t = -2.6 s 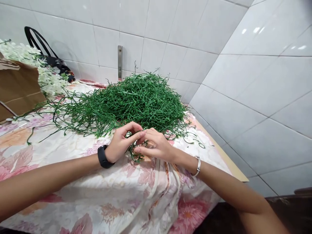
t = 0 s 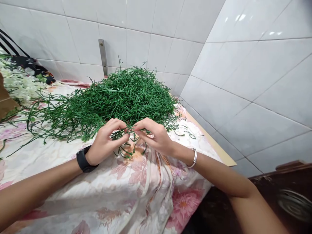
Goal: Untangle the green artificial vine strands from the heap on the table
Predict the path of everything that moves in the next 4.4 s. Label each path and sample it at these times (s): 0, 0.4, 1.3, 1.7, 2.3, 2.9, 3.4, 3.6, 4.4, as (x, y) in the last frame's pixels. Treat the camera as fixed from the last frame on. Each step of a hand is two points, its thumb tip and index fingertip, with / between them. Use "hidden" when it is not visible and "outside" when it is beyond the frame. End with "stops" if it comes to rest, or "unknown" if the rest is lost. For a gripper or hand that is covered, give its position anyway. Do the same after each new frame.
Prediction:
left hand: (128, 134)/(129, 132) (130, 134)/(128, 132) (133, 138)/(129, 133) (133, 138)/(130, 136) (134, 138)/(132, 135) (133, 139)/(136, 138) (130, 134)/(131, 135) (128, 128)/(129, 127) (127, 125)/(127, 126)
right hand: (138, 132)/(135, 132) (139, 130)/(135, 130) (136, 139)/(135, 135) (133, 140)/(139, 138) (134, 138)/(137, 137) (136, 137)/(137, 129) (168, 100)/(171, 100) (156, 111)/(157, 109) (138, 130)/(139, 132)

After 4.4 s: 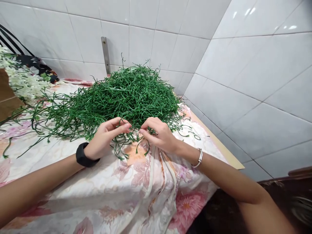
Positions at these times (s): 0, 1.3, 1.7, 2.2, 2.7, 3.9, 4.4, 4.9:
left hand: (130, 126)/(130, 126) (135, 134)/(132, 125) (132, 135)/(133, 131) (135, 137)/(136, 134) (132, 138)/(135, 139) (130, 136)/(134, 136) (132, 132)/(131, 129) (136, 138)/(133, 132)
right hand: (141, 130)/(143, 132) (136, 132)/(135, 130) (139, 131)/(135, 133) (143, 127)/(147, 118) (145, 130)/(147, 119) (184, 100)/(184, 93) (148, 129)/(142, 126) (144, 131)/(142, 132)

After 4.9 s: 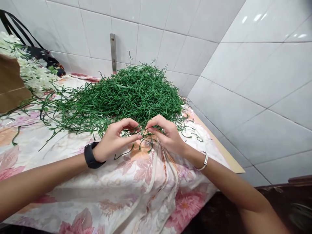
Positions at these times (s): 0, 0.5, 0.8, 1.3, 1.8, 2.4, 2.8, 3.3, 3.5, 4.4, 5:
small tangle of green vine strands: (140, 138) (143, 136) (140, 139) (144, 142) (145, 141) (142, 138) (141, 137) (141, 138) (141, 138) (143, 138) (147, 138)
left hand: (142, 135)/(139, 129) (141, 133)/(139, 129) (139, 132)/(138, 132) (141, 138)/(138, 142) (140, 137)/(142, 138) (138, 130)/(136, 131) (141, 133)/(139, 132) (142, 135)/(139, 131) (140, 135)/(140, 130) (143, 139)/(145, 134) (144, 136)/(145, 134)
right hand: (150, 129)/(148, 130) (155, 126)/(155, 128) (145, 135)/(144, 133) (149, 136)/(148, 141) (155, 130)/(153, 135) (176, 111)/(170, 112) (150, 131)/(146, 127) (147, 132)/(147, 130) (146, 133)/(142, 132) (150, 130)/(151, 124) (157, 120)/(164, 117)

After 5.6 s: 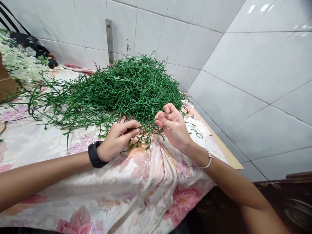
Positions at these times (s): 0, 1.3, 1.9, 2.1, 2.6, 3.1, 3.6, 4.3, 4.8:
small tangle of green vine strands: (144, 134) (145, 135) (142, 137) (140, 136) (138, 135) (140, 137) stops
left hand: (141, 131)/(142, 133) (141, 131)/(142, 134) (137, 123)/(139, 127) (135, 121)/(137, 121) (130, 116)/(130, 108) (137, 126)/(147, 115) (137, 129)/(148, 121) (138, 127)/(143, 120) (137, 130)/(138, 135)
right hand: (157, 114)/(169, 113) (161, 112)/(175, 113) (174, 105)/(186, 110) (171, 108)/(184, 109) (172, 112)/(184, 108) (171, 109)/(183, 109) (169, 108)/(180, 114) (155, 132)/(159, 135) (156, 121)/(168, 125)

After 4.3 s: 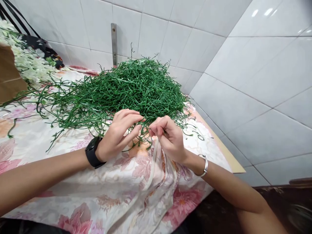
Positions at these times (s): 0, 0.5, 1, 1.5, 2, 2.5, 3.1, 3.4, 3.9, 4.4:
left hand: (140, 127)/(146, 120) (139, 130)/(140, 135) (140, 130)/(141, 136) (144, 130)/(148, 124) (142, 129)/(147, 126) (146, 130)/(144, 119) (141, 130)/(144, 130) (141, 128)/(142, 132) (140, 128)/(141, 136) (141, 127)/(142, 133)
right hand: (157, 132)/(161, 135) (158, 121)/(170, 126) (162, 118)/(175, 123) (165, 117)/(175, 124) (164, 112)/(174, 117) (160, 118)/(167, 124) (160, 124)/(167, 128) (162, 119)/(172, 125) (170, 115)/(182, 123) (169, 112)/(182, 116)

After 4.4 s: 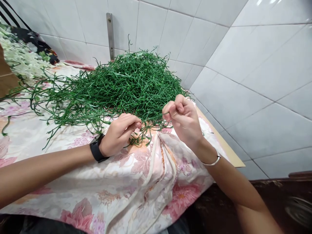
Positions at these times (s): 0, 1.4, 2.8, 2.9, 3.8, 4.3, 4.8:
small tangle of green vine strands: (143, 133) (142, 135) (139, 134) (139, 134) (143, 131) (143, 130) (137, 137)
left hand: (139, 123)/(141, 129) (138, 122)/(141, 126) (138, 111)/(140, 106) (143, 118)/(146, 113) (145, 129)/(149, 117) (141, 123)/(144, 120) (142, 127)/(147, 127)
right hand: (168, 106)/(182, 111) (202, 94)/(219, 93) (173, 100)/(175, 98) (168, 104)/(170, 102) (151, 122)/(148, 122) (159, 120)/(155, 118) (148, 131)/(139, 130)

